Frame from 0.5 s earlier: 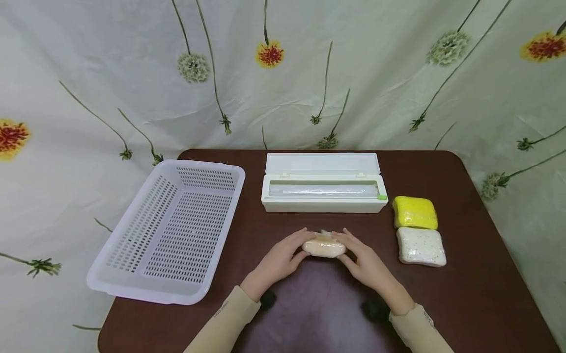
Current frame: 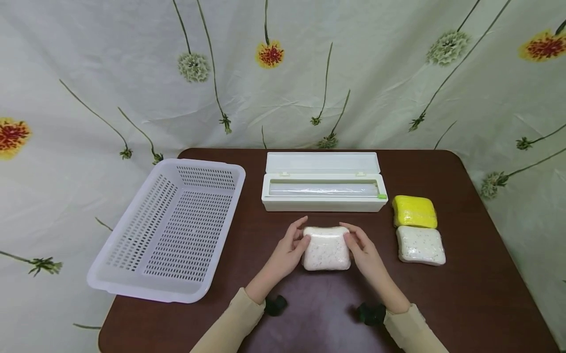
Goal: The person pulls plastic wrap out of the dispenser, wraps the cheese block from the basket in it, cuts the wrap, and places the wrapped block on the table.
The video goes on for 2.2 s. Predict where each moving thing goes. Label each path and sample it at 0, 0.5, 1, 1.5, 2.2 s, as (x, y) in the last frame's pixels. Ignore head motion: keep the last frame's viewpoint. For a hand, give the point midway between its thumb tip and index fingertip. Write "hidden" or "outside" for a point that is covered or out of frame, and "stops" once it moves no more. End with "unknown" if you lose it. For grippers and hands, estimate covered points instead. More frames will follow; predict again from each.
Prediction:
white cheese block in plastic wrap: (326, 249) (328, 244) (327, 244) (342, 251) (430, 288)
left hand: (298, 227) (307, 240) (304, 242) (309, 247) (296, 239)
right hand: (330, 229) (332, 229) (325, 241) (340, 249) (425, 284)

